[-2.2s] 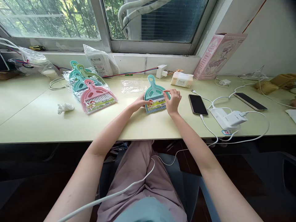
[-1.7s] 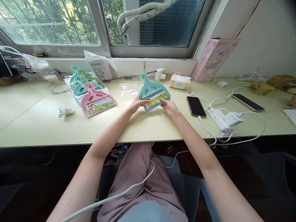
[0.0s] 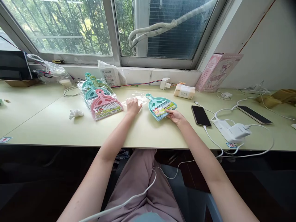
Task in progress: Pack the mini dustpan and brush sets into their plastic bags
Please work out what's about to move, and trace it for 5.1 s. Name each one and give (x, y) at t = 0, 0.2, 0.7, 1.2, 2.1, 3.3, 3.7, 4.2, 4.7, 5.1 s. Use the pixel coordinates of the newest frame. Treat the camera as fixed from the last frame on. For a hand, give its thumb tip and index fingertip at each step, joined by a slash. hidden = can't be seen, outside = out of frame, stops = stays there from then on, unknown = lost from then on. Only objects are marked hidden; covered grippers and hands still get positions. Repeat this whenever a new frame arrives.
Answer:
teal mini dustpan and brush set: (160, 107) (159, 109) (159, 111) (160, 106) (157, 105) (166, 97) (169, 97) (164, 98) (165, 97) (168, 96)
clear plastic bag: (136, 100) (134, 103) (136, 100) (148, 98) (147, 99) (164, 87) (167, 86) (162, 89) (167, 92) (170, 91)
left hand: (142, 104)/(139, 103) (144, 107)/(143, 103) (137, 103)/(139, 103) (152, 105)/(154, 106) (137, 95)/(150, 94) (152, 101)/(151, 107) (156, 104)/(155, 110) (152, 97)/(153, 97) (164, 107)/(162, 102) (168, 110)/(165, 104)
right hand: (165, 111)/(165, 107) (164, 111)/(164, 108) (164, 113)/(164, 109) (163, 109)/(165, 106) (161, 109)/(163, 107) (169, 103)/(171, 100) (171, 101)/(174, 99) (167, 103)/(170, 101) (168, 104)/(169, 101) (171, 103)/(172, 99)

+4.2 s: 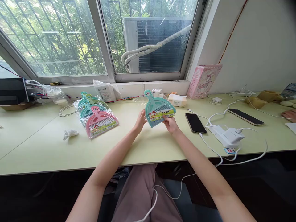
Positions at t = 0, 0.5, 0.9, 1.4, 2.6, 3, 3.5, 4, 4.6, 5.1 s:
clear plastic bag: (153, 104) (157, 107) (160, 106) (158, 108) (156, 108) (158, 109) (158, 109) (157, 109) (157, 109) (153, 110)
left hand: (146, 110)/(148, 109) (159, 118)/(156, 113) (162, 122)/(159, 116) (156, 117)/(152, 110) (157, 118)/(152, 112) (159, 120)/(155, 112) (158, 119)/(154, 114) (158, 120)/(154, 114) (158, 120)/(153, 114) (152, 119)/(150, 114)

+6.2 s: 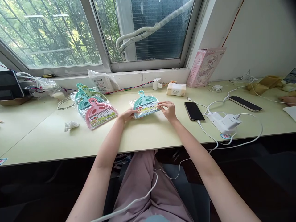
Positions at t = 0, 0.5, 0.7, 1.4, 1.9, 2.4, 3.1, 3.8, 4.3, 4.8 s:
teal mini dustpan and brush set: (146, 105) (148, 105) (148, 104) (151, 105) (156, 100) (153, 99) (154, 100) (137, 109) (105, 120) (105, 107)
clear plastic bag: (145, 105) (147, 105) (147, 104) (150, 105) (155, 100) (152, 99) (153, 100) (137, 109) (105, 120) (105, 107)
left hand: (141, 113)/(142, 110) (143, 113)/(144, 110) (143, 113)/(145, 109) (146, 112)/(148, 108) (150, 111)/(150, 100) (145, 102)/(143, 98) (150, 107)/(144, 102) (124, 112)/(125, 111) (110, 117)/(101, 107) (110, 106)/(105, 99)
right hand: (158, 106)/(157, 108) (160, 107)/(157, 109) (161, 105)/(159, 106) (160, 106)/(160, 105) (165, 105)/(165, 104) (162, 103)/(163, 102) (157, 106)/(163, 100) (152, 111)/(151, 104) (150, 113)/(149, 109) (151, 112)/(150, 108)

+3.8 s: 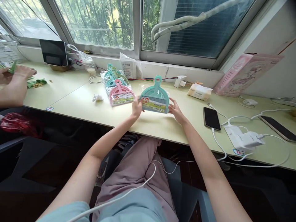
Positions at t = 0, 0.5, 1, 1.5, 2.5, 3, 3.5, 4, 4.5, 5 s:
teal mini dustpan and brush set: (155, 98) (124, 100) (126, 90) (125, 92) (125, 93) (129, 103) (173, 95) (174, 95) (169, 95) (166, 93)
clear plastic bag: (154, 98) (124, 100) (126, 90) (125, 92) (125, 93) (129, 103) (173, 95) (173, 96) (168, 96) (165, 94)
left hand: (142, 98)/(143, 97) (129, 99)/(124, 88) (131, 90)/(128, 82) (132, 91)/(136, 86) (119, 97)/(113, 100) (123, 107)/(119, 105) (165, 99)/(166, 97) (165, 103)/(166, 97) (160, 92)/(161, 95) (157, 92)/(159, 92)
right hand: (169, 104)/(168, 98) (166, 105)/(165, 102) (167, 105)/(167, 101) (167, 105)/(168, 109) (165, 106)/(165, 110) (166, 106)/(165, 109) (187, 98)/(186, 94) (167, 108)/(167, 104) (167, 108)/(167, 109) (173, 102)/(170, 104)

